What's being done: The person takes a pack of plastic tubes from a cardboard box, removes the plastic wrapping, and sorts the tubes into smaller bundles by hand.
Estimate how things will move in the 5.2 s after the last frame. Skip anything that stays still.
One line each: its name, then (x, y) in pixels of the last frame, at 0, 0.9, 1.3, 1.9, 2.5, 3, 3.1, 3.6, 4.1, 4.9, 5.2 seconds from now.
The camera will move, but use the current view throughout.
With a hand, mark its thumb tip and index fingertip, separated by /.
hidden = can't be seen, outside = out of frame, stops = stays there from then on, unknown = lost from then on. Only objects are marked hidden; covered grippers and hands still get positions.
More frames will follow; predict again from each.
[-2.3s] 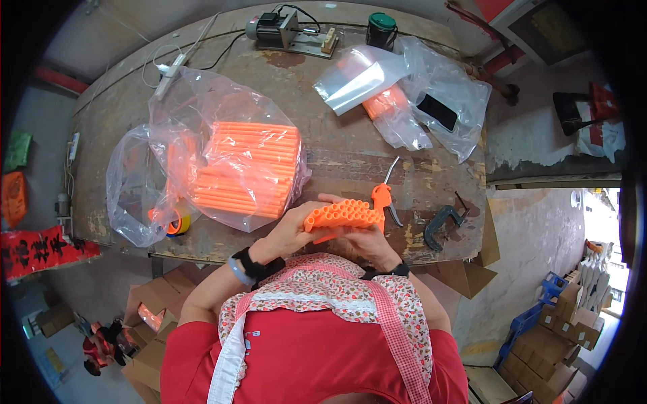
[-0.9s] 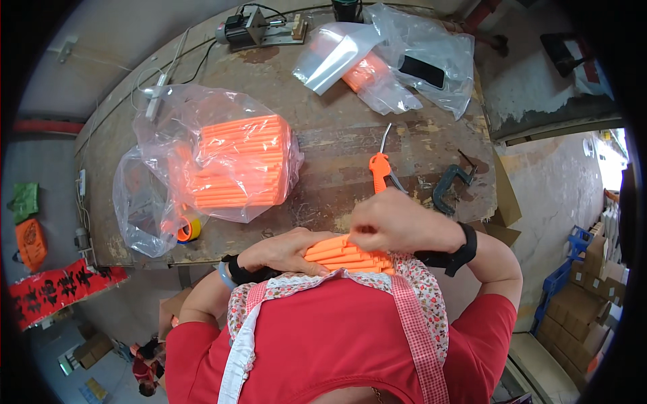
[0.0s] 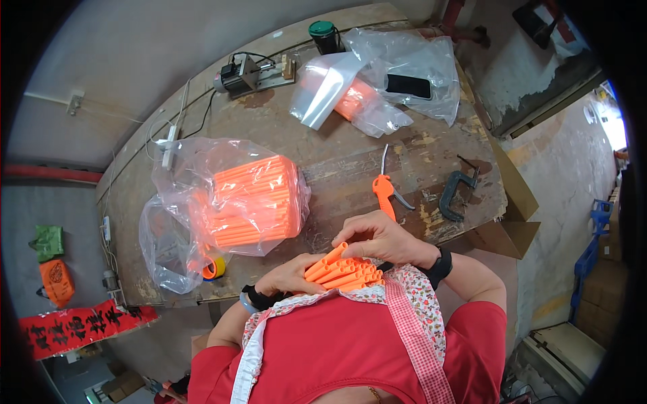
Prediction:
bundle of orange plastic tubes: (342, 272) (344, 273) (346, 272) (344, 272) (340, 272) (340, 271) (343, 272) (337, 219) (338, 209) stops
left hand: (327, 294)/(341, 262) (327, 293)/(341, 268) (327, 293)/(341, 268) (326, 293)/(340, 269) (324, 292)/(336, 268) (325, 292)/(337, 269) (326, 294)/(338, 267) (341, 241)/(333, 208) (346, 224)/(342, 202) (349, 222)/(346, 203) (347, 221)/(347, 205)
right hand: (344, 254)/(334, 246) (354, 249)/(347, 245) (354, 235)/(347, 240) (350, 241)/(343, 242) (339, 254)/(337, 248) (342, 257)/(337, 246) (353, 255)/(341, 240) (329, 244)/(314, 201) (335, 223)/(326, 187) (339, 223)/(328, 189) (334, 218)/(328, 192)

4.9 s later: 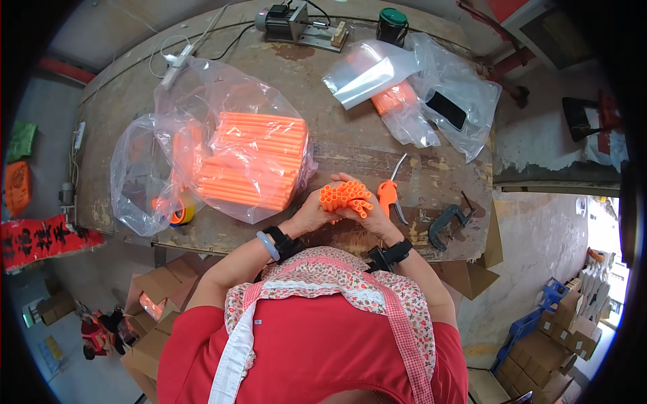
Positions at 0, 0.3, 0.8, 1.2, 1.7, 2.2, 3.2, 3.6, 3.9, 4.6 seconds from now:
bundle of orange plastic tubes: (345, 198) (344, 197) (330, 221) (346, 227) (312, 259) (340, 230) (347, 227) (347, 227) (346, 227) (332, 217)
left hand: (345, 214)/(348, 194) (347, 213)/(351, 196) (346, 231)/(359, 204) (356, 237)/(375, 226) (342, 237)/(339, 263) (349, 262)/(357, 210) (355, 251)/(360, 203) (349, 248)/(355, 207) (348, 247)/(355, 210) (352, 213)/(353, 186)
right hand: (339, 213)/(340, 174) (337, 206)/(339, 177) (343, 203)/(344, 187) (372, 210)/(420, 159) (343, 272)/(330, 239) (345, 273)/(338, 239) (349, 267)/(342, 242) (348, 268)/(342, 240) (350, 267)/(345, 236) (343, 229)/(334, 219)

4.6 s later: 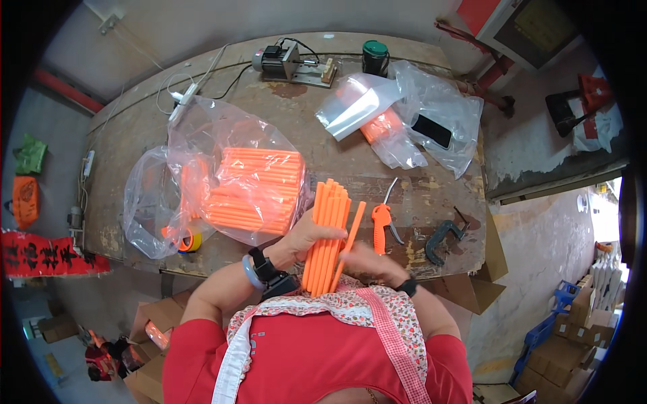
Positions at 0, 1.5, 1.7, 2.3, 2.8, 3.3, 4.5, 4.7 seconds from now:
bundle of orange plastic tubes: (328, 237) (332, 244) (330, 245) (327, 211) (358, 164) (339, 128) (337, 149) (360, 155)
orange air blow gun: (381, 219) (381, 219) (381, 219) (382, 218) (393, 224) (413, 264) (427, 279) (423, 280)
left hand: (345, 232)/(345, 209) (339, 251)/(350, 237) (336, 254)/(350, 239) (339, 232)/(340, 208) (354, 177)/(359, 146) (345, 134)/(366, 122) (337, 158)/(352, 133) (354, 159)/(361, 133)
right hand: (339, 249)/(331, 242) (336, 210)/(342, 182) (334, 218)/(339, 188) (372, 219)/(390, 198) (391, 242)/(402, 220) (407, 277)/(415, 251) (421, 296)/(429, 265) (415, 296)/(421, 264)

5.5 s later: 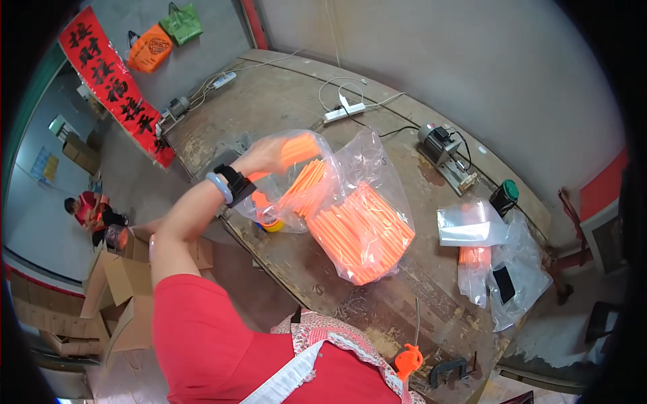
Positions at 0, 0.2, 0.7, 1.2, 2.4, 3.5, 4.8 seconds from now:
bundle of orange plastic tubes: (289, 154) (285, 178) (296, 179) (309, 181) (309, 181) (309, 181) hidden
bundle of orange plastic tubes: hidden hidden hidden hidden hidden (360, 225) (453, 288)
orange air blow gun: (408, 360) (407, 356) (403, 351) (401, 357) (400, 352) (396, 365) outside
left hand: (285, 169)/(288, 148) (276, 191)/(277, 180) (323, 176)/(324, 174) (342, 233)/(346, 228) (355, 247)/(379, 240) (362, 244)/(379, 230) (451, 303)/(463, 307)
right hand: (380, 354)/(386, 333) (381, 351)/(385, 332) (377, 366)/(382, 347) (373, 372)/(382, 353) (372, 366)/(381, 350) (366, 373)/(380, 355) outside/(406, 401)

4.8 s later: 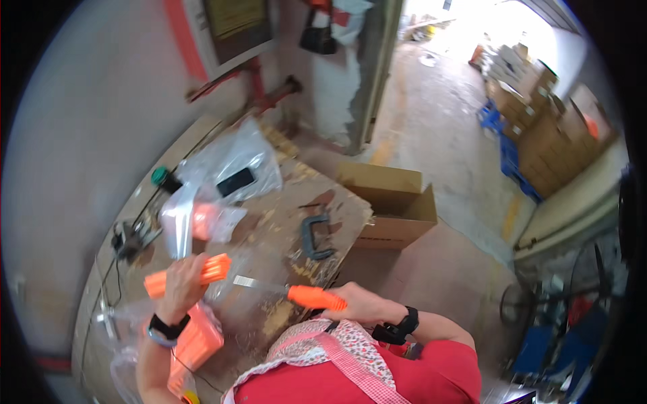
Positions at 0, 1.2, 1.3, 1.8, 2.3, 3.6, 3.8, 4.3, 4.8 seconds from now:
bundle of orange plastic tubes: (188, 276) (173, 252) (173, 254) (199, 292) (221, 343) (221, 331) (229, 331) (222, 325) (223, 327)
orange air blow gun: (311, 297) (304, 271) (306, 277) (277, 259) (261, 262) stops
left hand: (206, 273)/(208, 260) (152, 244)/(152, 243) (165, 241)/(159, 237) (214, 299)/(197, 283) (238, 345)/(221, 332) (244, 334)/(226, 323) (242, 335)/(224, 322) (231, 326)/(219, 311) (224, 329)/(214, 320)
right hand: (326, 316)/(317, 301) (313, 295)/(305, 280) (317, 293)/(308, 278) (293, 273)/(281, 260) (249, 300)/(234, 284) (223, 326)/(195, 314) (233, 328)/(206, 315) (214, 326)/(202, 302) (218, 322)/(207, 305)

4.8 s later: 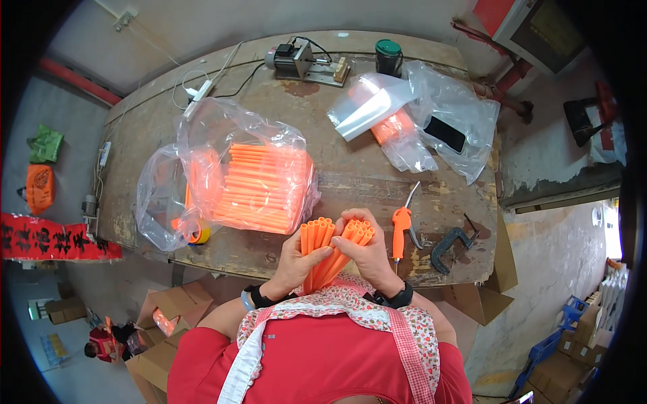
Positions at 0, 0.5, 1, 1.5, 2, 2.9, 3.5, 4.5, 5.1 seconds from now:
bundle of orange plastic tubes: (332, 247) (338, 241) (346, 239) (347, 235) (354, 211) (359, 227) (346, 228) (338, 229) (348, 238)
left hand: (329, 249)/(326, 229) (320, 250)/(315, 238) (314, 241)/(313, 229) (329, 247)/(328, 237) (339, 228)/(341, 221) (344, 233)/(345, 227) (336, 238)/(339, 224) (332, 236)/(337, 223) (346, 266)/(353, 245)
right hand: (334, 242)/(342, 217) (347, 230)/(360, 195) (341, 231)/(338, 192) (345, 228)/(340, 197) (352, 213)/(354, 181) (354, 228)/(360, 203) (346, 236)/(346, 224) (337, 236)/(338, 219) (338, 253)/(340, 228)

